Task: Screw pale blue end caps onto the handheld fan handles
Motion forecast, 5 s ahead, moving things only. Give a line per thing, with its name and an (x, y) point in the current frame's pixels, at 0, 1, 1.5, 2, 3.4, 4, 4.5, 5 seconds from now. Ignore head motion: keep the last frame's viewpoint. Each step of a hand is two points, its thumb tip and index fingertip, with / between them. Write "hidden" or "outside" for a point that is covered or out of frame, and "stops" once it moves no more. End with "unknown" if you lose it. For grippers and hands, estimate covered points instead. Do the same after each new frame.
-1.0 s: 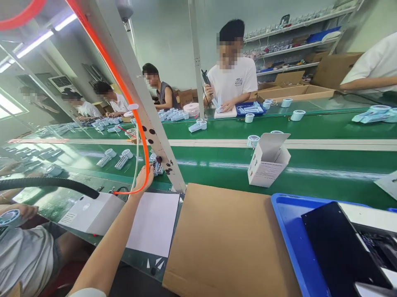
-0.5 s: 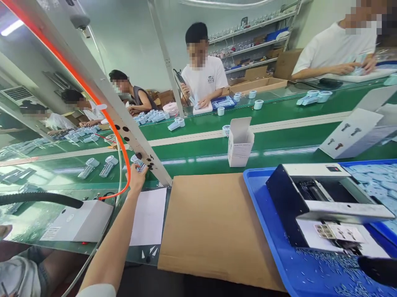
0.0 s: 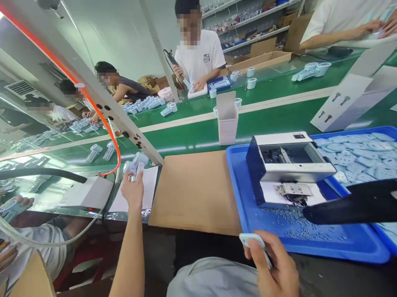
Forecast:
pair of pale blue handheld fans: (135, 166) (202, 178) (210, 180) (212, 178) (220, 186) (221, 186) (225, 190) (225, 185)
pale blue end cap: hidden (231, 233) (243, 215) (258, 190) (223, 175) (223, 179) (231, 183) (229, 179)
pale blue end cap: hidden hidden hidden hidden (268, 198) (253, 193) (229, 192) (230, 191)
left hand: (137, 174)/(130, 175) (207, 196)/(203, 187) (214, 191)/(224, 194) (216, 196)/(219, 164) (231, 199)/(227, 179) (236, 211)/(219, 174) (250, 230)/(228, 180) (240, 205)/(228, 180)

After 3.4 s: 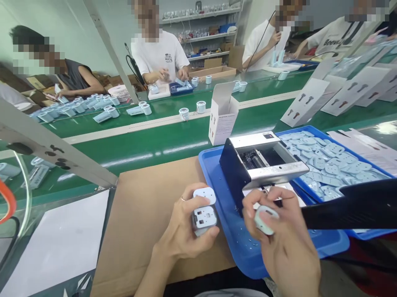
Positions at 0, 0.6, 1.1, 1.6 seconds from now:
pair of pale blue handheld fans: (203, 213) (204, 214) (210, 217) (211, 213)
pale blue end cap: (205, 196) (205, 201) (217, 205) (214, 202)
pale blue end cap: (265, 219) (247, 216) (219, 226) (220, 223)
left hand: (219, 230)/(211, 202) (230, 251)/(199, 196) (255, 280)/(213, 203) (237, 244)/(214, 204)
right hand: (258, 203)/(269, 206) (239, 211)/(245, 207) (208, 205)/(230, 224) unknown

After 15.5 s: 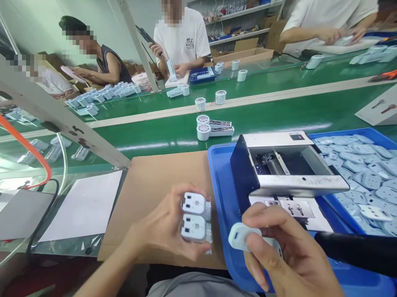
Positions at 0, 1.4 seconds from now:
pair of pale blue handheld fans: (195, 217) (211, 232)
left hand: (202, 245)/(200, 193) (229, 259)/(208, 225)

